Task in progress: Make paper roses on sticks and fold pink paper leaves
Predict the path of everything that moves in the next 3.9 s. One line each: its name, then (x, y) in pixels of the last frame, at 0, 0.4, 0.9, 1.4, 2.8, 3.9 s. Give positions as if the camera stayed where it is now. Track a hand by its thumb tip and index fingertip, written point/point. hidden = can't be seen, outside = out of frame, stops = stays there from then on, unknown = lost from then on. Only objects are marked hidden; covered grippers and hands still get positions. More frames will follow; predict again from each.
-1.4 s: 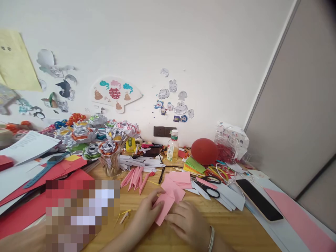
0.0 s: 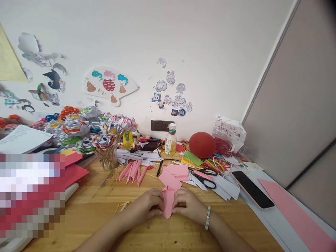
small folded pink paper: (168, 203) (168, 200) (168, 199) (168, 198) stops
left hand: (166, 211)/(166, 216) (164, 207)/(162, 210) (168, 205)/(163, 208) (166, 204)/(162, 206) (160, 199)/(166, 200) (160, 198)/(159, 202)
right hand: (170, 214)/(172, 212) (171, 208)/(173, 208) (169, 206)/(173, 207) (170, 220)/(167, 221) (173, 220)/(178, 207) (176, 197)/(178, 200)

